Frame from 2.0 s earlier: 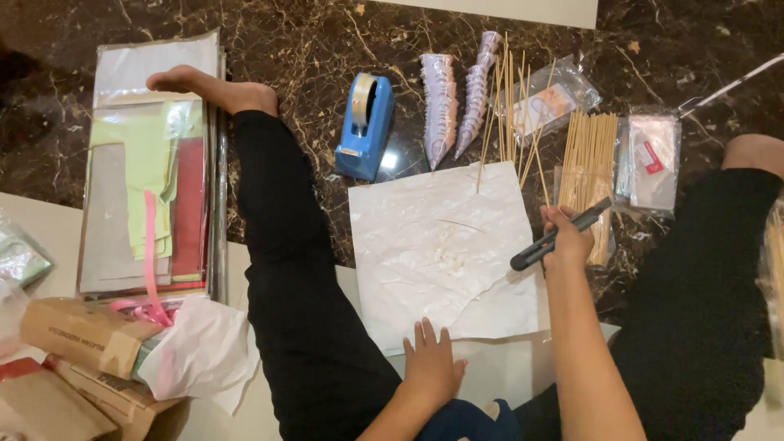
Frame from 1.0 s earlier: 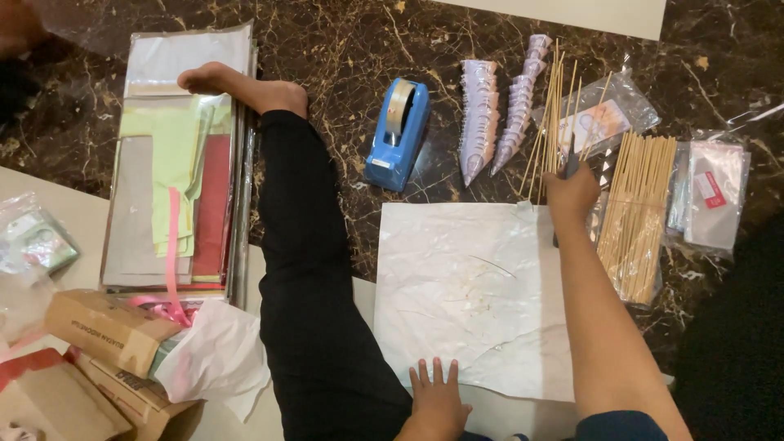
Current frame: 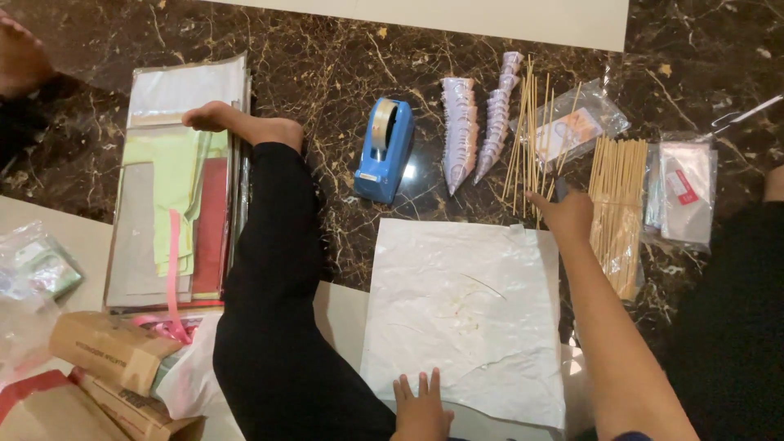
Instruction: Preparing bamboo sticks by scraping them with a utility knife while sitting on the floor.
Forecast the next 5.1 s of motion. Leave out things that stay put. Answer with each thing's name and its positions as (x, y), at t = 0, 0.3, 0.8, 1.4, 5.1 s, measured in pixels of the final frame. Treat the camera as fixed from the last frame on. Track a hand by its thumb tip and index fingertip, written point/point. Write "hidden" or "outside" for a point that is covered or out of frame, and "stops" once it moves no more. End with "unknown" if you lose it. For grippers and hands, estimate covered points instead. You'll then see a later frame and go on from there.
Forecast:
dark utility knife: (561, 192) (533, 181) (566, 160) (613, 225) hidden
loose bunch of bamboo sticks: (534, 141) (539, 128) (570, 113) (579, 128) (579, 128)
white paper sheet: (466, 318) (461, 321) (461, 296) (477, 284) (495, 261)
left hand: (449, 415)/(434, 373) (452, 421)/(433, 380) (457, 389)/(439, 353) (478, 400)/(467, 359) outside
right hand: (527, 197)/(555, 203) (518, 183)/(546, 185) (560, 165)/(571, 162) (593, 229)/(605, 235) outside

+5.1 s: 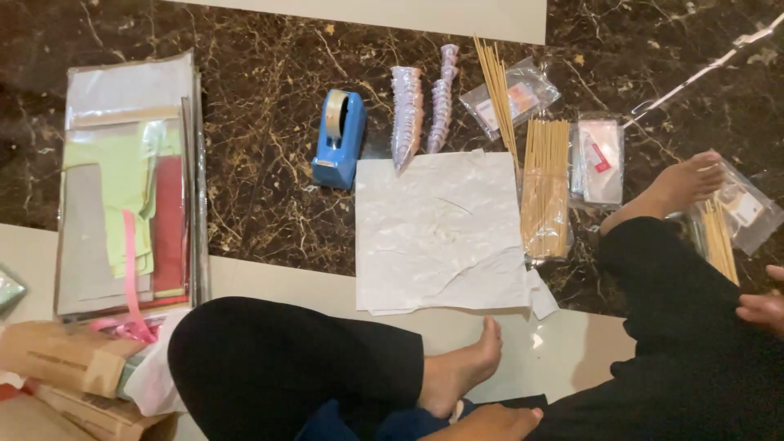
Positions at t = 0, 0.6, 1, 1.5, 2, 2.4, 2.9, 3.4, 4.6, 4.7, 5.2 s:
dark utility knife: hidden hidden hidden hidden hidden hidden (616, 132) (576, 138) (560, 134) (563, 132) (665, 75)
left hand: (541, 420)/(537, 430) (485, 308)/(494, 282) (480, 283)/(475, 262) (547, 329)/(547, 326) (561, 331)/(558, 330) (508, 264)/(497, 258) (443, 230)/(437, 226) (442, 219)/(443, 211) (445, 220)/(445, 210) (445, 220)/(446, 210) (446, 226)/(448, 216)
right hand: (733, 210)/(754, 189) (706, 152)/(716, 158) (676, 204)/(694, 204) (630, 289)/(655, 280) (565, 358)/(596, 331) (565, 335)/(556, 353) (608, 163)/(614, 158) (565, 147)/(566, 143) (550, 145)/(557, 146) (555, 139)/(560, 140) (642, 67)/(650, 60)

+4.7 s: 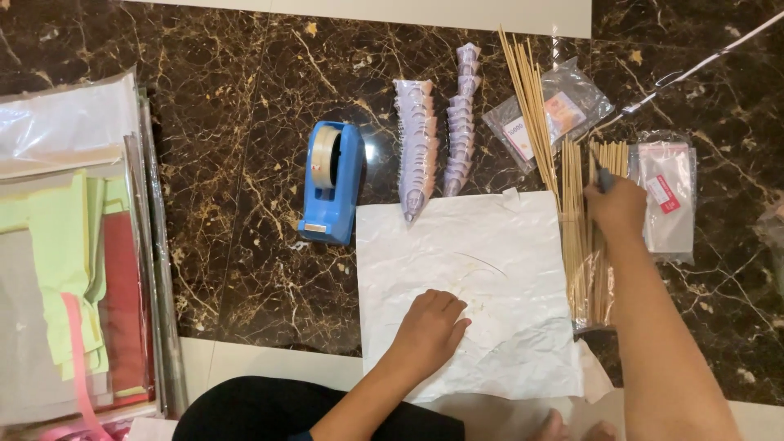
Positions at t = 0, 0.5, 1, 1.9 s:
dark utility knife: (603, 180) (769, 141) (694, 326) (657, 314)
single bamboo stick: hidden (714, 133) (614, 319) (464, 421)
single bamboo stick: hidden (718, 135) (617, 326) (603, 372)
left hand: (465, 325)/(466, 310) (466, 328)/(467, 313) (507, 395)/(513, 383) outside
right hand: (593, 189)/(598, 189) (734, 125)/(748, 116) (641, 295)/(658, 275) (630, 320)/(638, 314)

